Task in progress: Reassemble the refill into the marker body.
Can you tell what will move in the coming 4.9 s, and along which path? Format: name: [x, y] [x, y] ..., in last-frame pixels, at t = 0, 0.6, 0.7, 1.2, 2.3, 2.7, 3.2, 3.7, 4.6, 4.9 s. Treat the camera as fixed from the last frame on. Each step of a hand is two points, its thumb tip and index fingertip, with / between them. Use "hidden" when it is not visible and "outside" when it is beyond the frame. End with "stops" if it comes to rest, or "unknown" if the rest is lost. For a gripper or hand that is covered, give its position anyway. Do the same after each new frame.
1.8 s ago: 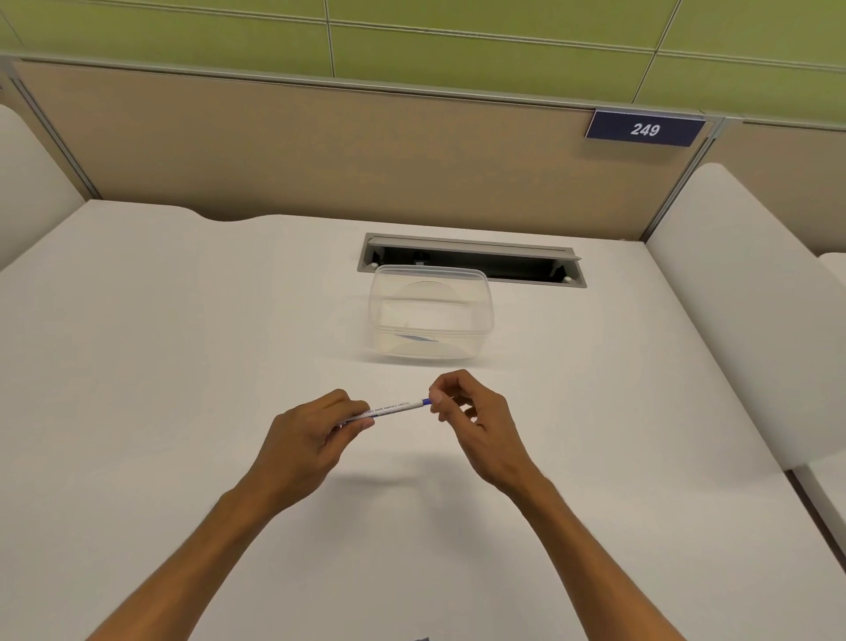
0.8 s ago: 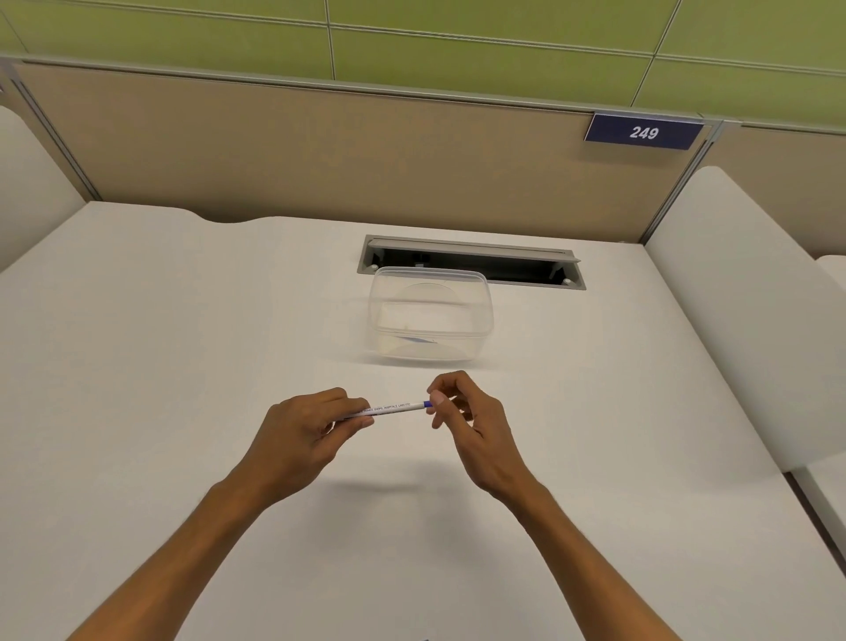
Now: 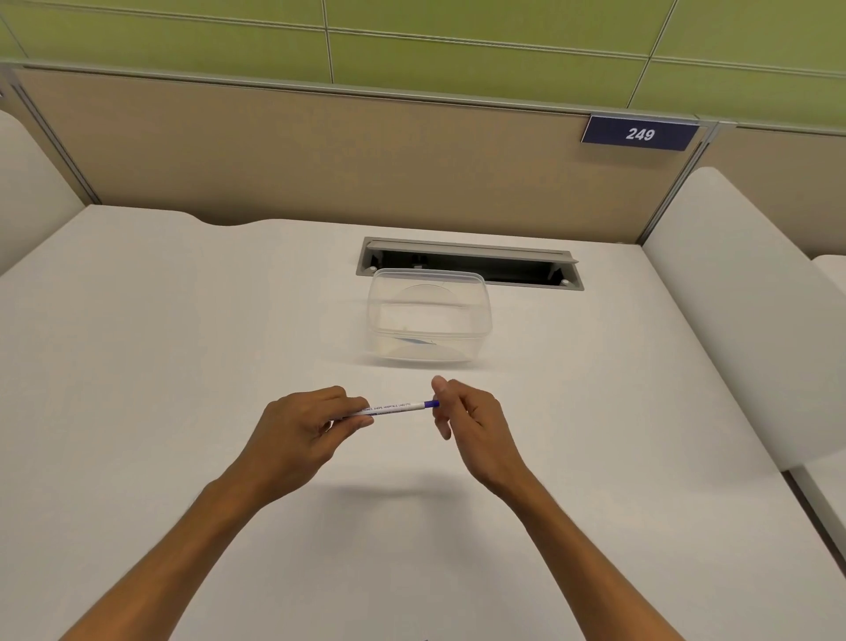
right hand: [436, 380]/[450, 425] [426, 396]/[433, 417] [428, 390]/[440, 420] [424, 388]/[431, 414] [428, 403]/[426, 405] [436, 381]/[457, 433] [435, 393]/[429, 395] [437, 373]/[445, 433] [436, 384]/[455, 443] [444, 390]/[440, 395]

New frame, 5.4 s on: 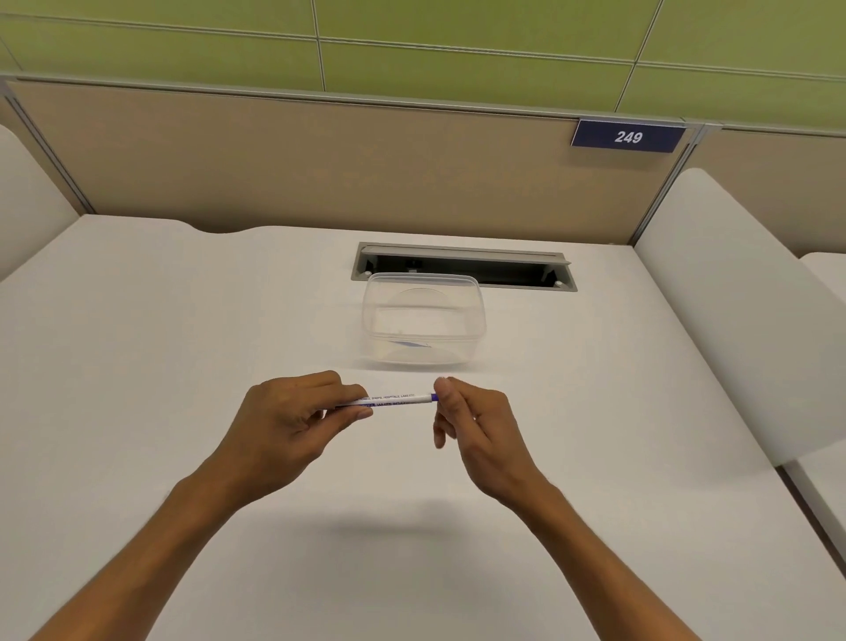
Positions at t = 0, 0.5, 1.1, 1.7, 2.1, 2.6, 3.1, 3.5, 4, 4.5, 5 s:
white marker with blue cap: [373, 400] [375, 397] [377, 402] [373, 398] [375, 398] [376, 397] [374, 395] [380, 395] [379, 393] [396, 398] [404, 400]
left hand: [363, 407]/[368, 405] [364, 404]/[369, 406] [369, 406]/[371, 407] [364, 404]/[368, 404] [367, 404]/[371, 404] [369, 402]/[373, 401] [365, 400]/[369, 401] [372, 399]/[374, 398] [371, 398]/[375, 403] [388, 403]/[383, 408] [401, 405]/[396, 418]
right hand: [438, 377]/[449, 428] [436, 391]/[430, 395] [435, 378]/[450, 430] [443, 393]/[437, 408] [443, 384]/[437, 406] [442, 377]/[445, 422] [439, 390]/[435, 398] [442, 373]/[460, 425] [447, 385]/[439, 389] [457, 380]/[474, 420] [468, 391]/[465, 405]

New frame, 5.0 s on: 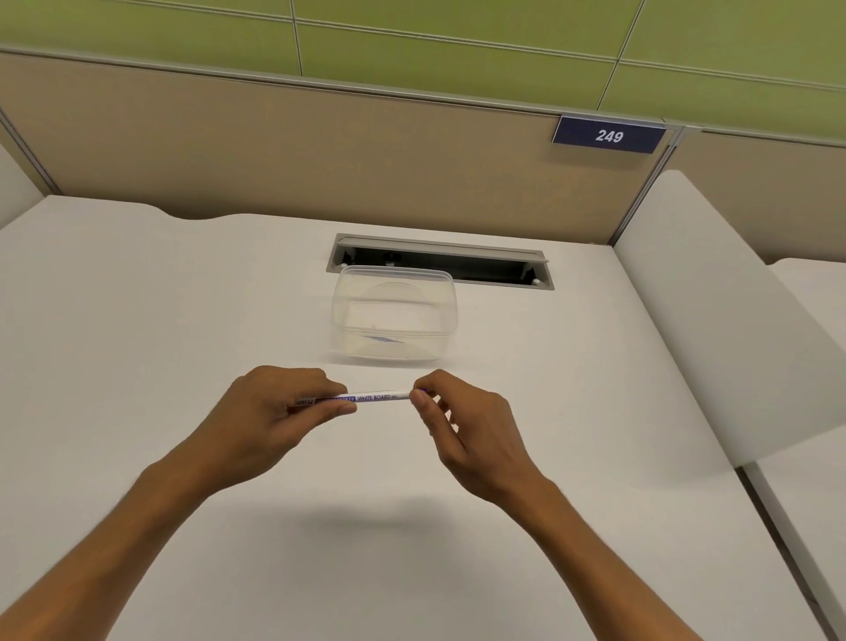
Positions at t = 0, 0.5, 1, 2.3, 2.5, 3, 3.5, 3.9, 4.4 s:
white marker with blue cap: [354, 398] [354, 391] [348, 397] [295, 388] [299, 386] [301, 397] [316, 393] [312, 395] [322, 377]
left hand: [349, 403]/[345, 417] [345, 399]/[334, 398] [341, 404]/[339, 418] [280, 398]/[293, 413] [287, 395]/[281, 401] [292, 408]/[304, 418] [306, 402]/[296, 401] [303, 407]/[309, 416] [313, 386]/[303, 383]
right hand: [421, 390]/[419, 404] [417, 375]/[446, 413] [419, 387]/[418, 400] [375, 373]/[383, 407] [372, 368]/[390, 417] [381, 378]/[388, 397] [388, 376]/[402, 420] [390, 378]/[394, 397] [392, 364]/[407, 405]

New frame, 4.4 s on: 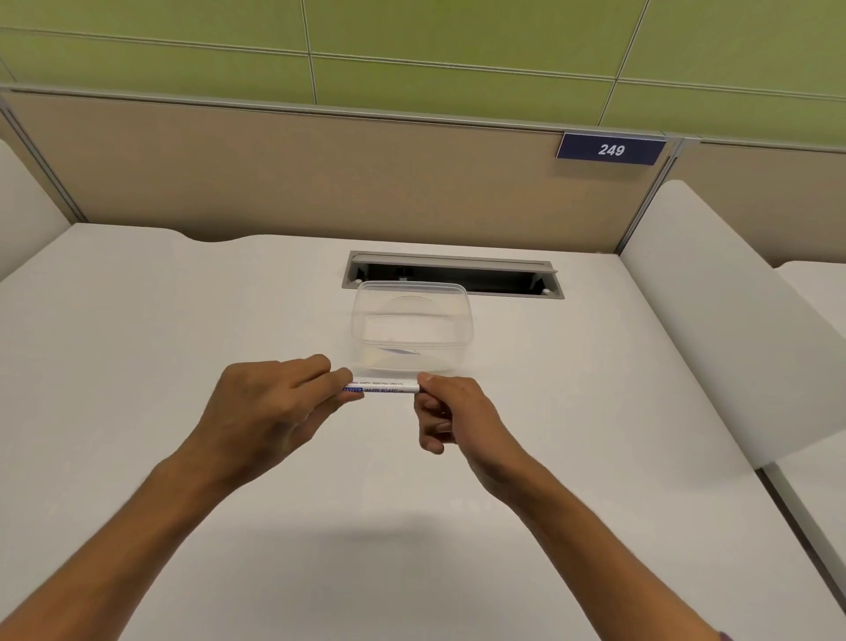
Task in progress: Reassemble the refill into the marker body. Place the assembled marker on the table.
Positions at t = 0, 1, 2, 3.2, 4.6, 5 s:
white marker with blue cap: [358, 386] [361, 389] [359, 390] [382, 390] [430, 422] [429, 426]
left hand: [351, 395]/[340, 393] [357, 396]/[348, 394] [352, 397]/[347, 399] [367, 397]/[376, 417] [366, 461]/[344, 426] [357, 465]/[339, 428]
right hand: [423, 373]/[440, 411] [428, 373]/[444, 414] [428, 377]/[439, 411] [432, 362]/[425, 368] [437, 383]/[445, 415] [439, 391]/[442, 421]

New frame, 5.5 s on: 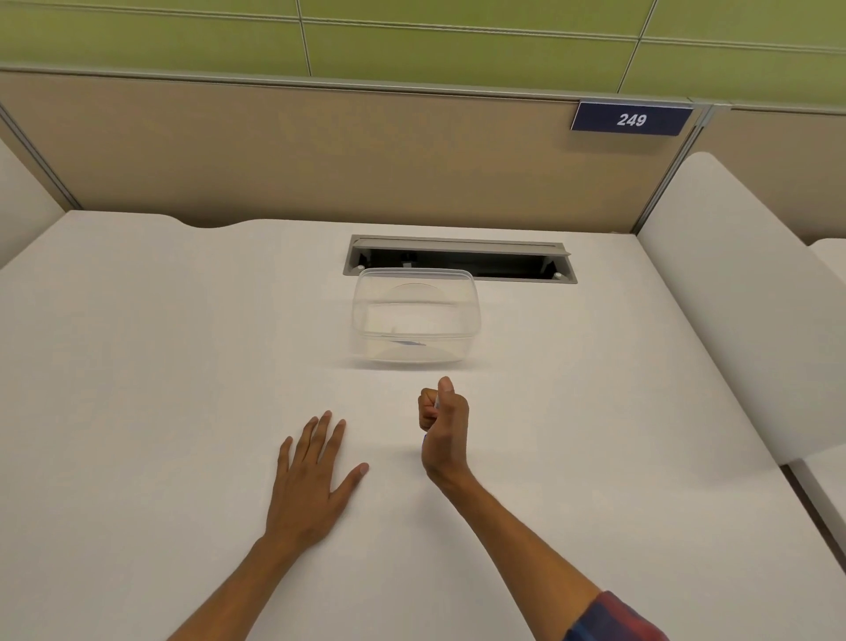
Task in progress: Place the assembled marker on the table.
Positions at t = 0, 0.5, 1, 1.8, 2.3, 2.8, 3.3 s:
white marker with blue cap: [438, 408] hidden hidden [433, 406] [420, 436] [409, 452] [407, 451]
right hand: [439, 380]/[435, 423] [429, 388]/[430, 425] [435, 387]/[442, 418] [431, 384]/[427, 410] [420, 443]/[423, 443] [400, 447]/[421, 461] [402, 438]/[419, 458]

